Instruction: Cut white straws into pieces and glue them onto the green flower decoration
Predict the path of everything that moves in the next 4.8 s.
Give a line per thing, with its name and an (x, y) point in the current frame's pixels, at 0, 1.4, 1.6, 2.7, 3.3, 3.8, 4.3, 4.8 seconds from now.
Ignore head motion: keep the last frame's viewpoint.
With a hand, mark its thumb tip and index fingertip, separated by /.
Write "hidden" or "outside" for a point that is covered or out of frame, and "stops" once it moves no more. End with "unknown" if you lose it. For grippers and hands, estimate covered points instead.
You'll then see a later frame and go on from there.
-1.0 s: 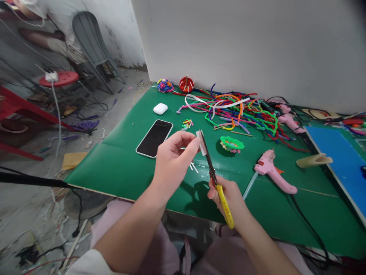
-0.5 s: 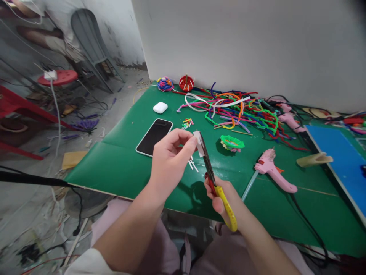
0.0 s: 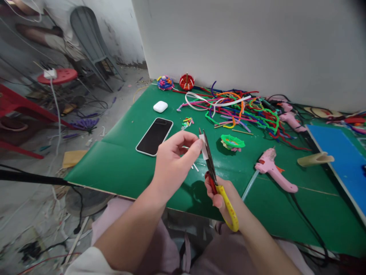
scissors with red and yellow handles: (215, 182) (217, 180) (217, 180) (217, 178) (217, 178) (220, 176) (215, 184) (214, 184)
short white straw piece: (204, 147) (206, 150) (206, 150) (196, 144) (198, 146) (197, 144) (187, 137) (192, 140)
left hand: (201, 142)/(201, 148) (206, 143)/(203, 150) (205, 143)/(203, 150) (197, 138)/(194, 143) (199, 140)/(191, 147) (197, 139)/(192, 144) (182, 133)/(181, 139) (186, 136)/(185, 142)
right hand: (207, 187)/(209, 193) (216, 194)/(212, 193) (217, 195)/(213, 194) (248, 183)/(210, 201) (244, 174)/(211, 201) (247, 182)/(210, 196) (218, 200)/(208, 195) (209, 191)/(211, 198)

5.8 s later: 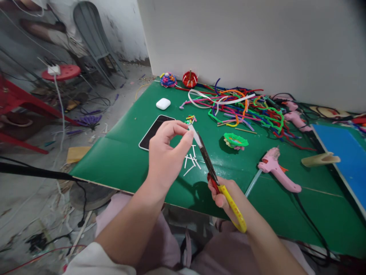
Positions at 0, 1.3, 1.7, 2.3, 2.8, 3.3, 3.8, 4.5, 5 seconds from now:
right hand: (213, 192)/(214, 195) (214, 195)/(215, 196) (218, 197)/(216, 196) (210, 193)/(217, 195) (205, 191)/(218, 195) stops

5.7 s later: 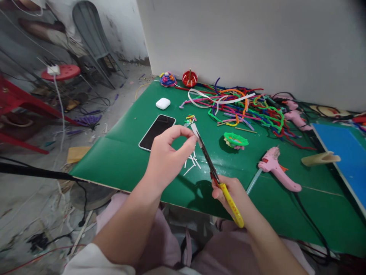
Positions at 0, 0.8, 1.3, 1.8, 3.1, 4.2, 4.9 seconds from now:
short white straw piece: (196, 133) (195, 133) (195, 133) (193, 134) (197, 138) (201, 142) (200, 142)
left hand: (194, 137)/(194, 141) (194, 137)/(194, 141) (194, 137)/(194, 141) (191, 134)/(190, 139) (196, 138)/(194, 142) (199, 142)/(198, 145) (200, 142)/(199, 145)
right hand: (206, 189)/(219, 194) (207, 190)/(219, 195) (205, 188)/(220, 194) (205, 191)/(219, 194) (207, 197)/(214, 192) (214, 198)/(217, 193) (211, 191)/(217, 194)

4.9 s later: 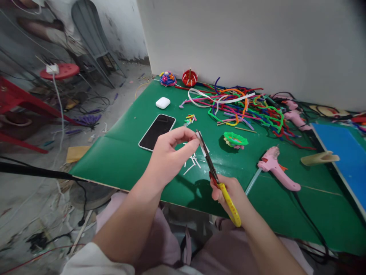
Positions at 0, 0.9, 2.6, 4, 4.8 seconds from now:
scissors with red and yellow handles: (217, 179) (217, 179) (262, 160) (224, 162) (228, 143)
left hand: (200, 141)/(199, 144) (199, 140)/(198, 144) (196, 156)/(191, 147) (202, 149)/(198, 147) (195, 149)/(190, 153)
right hand: (211, 191)/(216, 193) (211, 194)/(218, 194) (251, 162)/(244, 169) (217, 169)/(230, 162) (222, 149)/(228, 151)

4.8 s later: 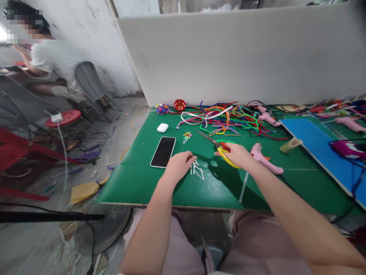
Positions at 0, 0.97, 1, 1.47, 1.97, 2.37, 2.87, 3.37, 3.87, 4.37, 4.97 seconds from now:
scissors with red and yellow handles: (220, 147) (205, 135) (207, 134) (244, 129) (239, 128) (239, 129) stops
green flower decoration: (224, 144) (224, 144) (224, 143) (225, 139) (220, 147) (217, 150) (217, 153) (222, 156) (221, 154) (221, 154) (223, 159)
pink hot glue gun: (262, 158) (262, 158) (262, 158) (262, 158) (262, 158) (262, 158) (262, 158) (263, 159) (286, 148) (259, 150) (244, 153)
left hand: (197, 157)/(194, 162) (202, 156)/(202, 152) (203, 156)/(204, 152) (226, 151)/(229, 141) (219, 154)/(218, 153) (215, 157)/(215, 156) (216, 159)/(216, 158) (219, 165)/(222, 162) (210, 150)/(207, 146) (209, 149)/(206, 148) (217, 154)/(214, 156)
right hand: (217, 153)/(222, 154) (203, 142)/(208, 142) (206, 141)/(210, 141) (242, 132)/(245, 133) (237, 129)/(238, 125) (239, 129)/(240, 126) (262, 156)/(265, 151) (261, 163)/(263, 158) (283, 156)/(273, 151) (254, 152)/(250, 156) (232, 160)/(239, 159)

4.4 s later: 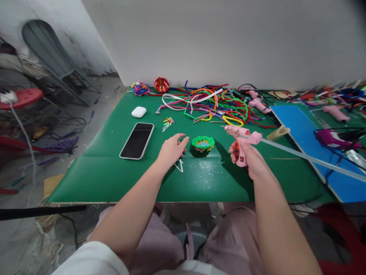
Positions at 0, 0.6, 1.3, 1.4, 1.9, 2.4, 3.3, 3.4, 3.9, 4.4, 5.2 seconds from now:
green flower decoration: (202, 144) (205, 149) (206, 156) (206, 156) (206, 157) (206, 157) (205, 159) (204, 159) (204, 158) (212, 150) (196, 142)
pink hot glue gun: (244, 140) (227, 142) (223, 145) (223, 145) (221, 146) (221, 146) (219, 149) (220, 148) (222, 146) (242, 143) (235, 149)
left hand: (188, 138)/(187, 137) (198, 144)/(196, 146) (202, 152)/(202, 148) (202, 151)/(201, 148) (200, 151)/(200, 151) (203, 152)/(203, 148) (207, 153)/(205, 152) (206, 152)/(205, 146) (178, 145)/(178, 144) (210, 155)/(204, 139) (193, 142)/(195, 134)
right hand: (238, 141)/(233, 146) (214, 150)/(221, 149) (216, 156)/(219, 153) (215, 157)/(219, 153) (214, 158)/(219, 155) (215, 158)/(220, 155) (213, 160)/(218, 156) (213, 159)/(218, 155) (213, 157)/(218, 153) (222, 149)/(229, 148) (229, 160)/(220, 160)

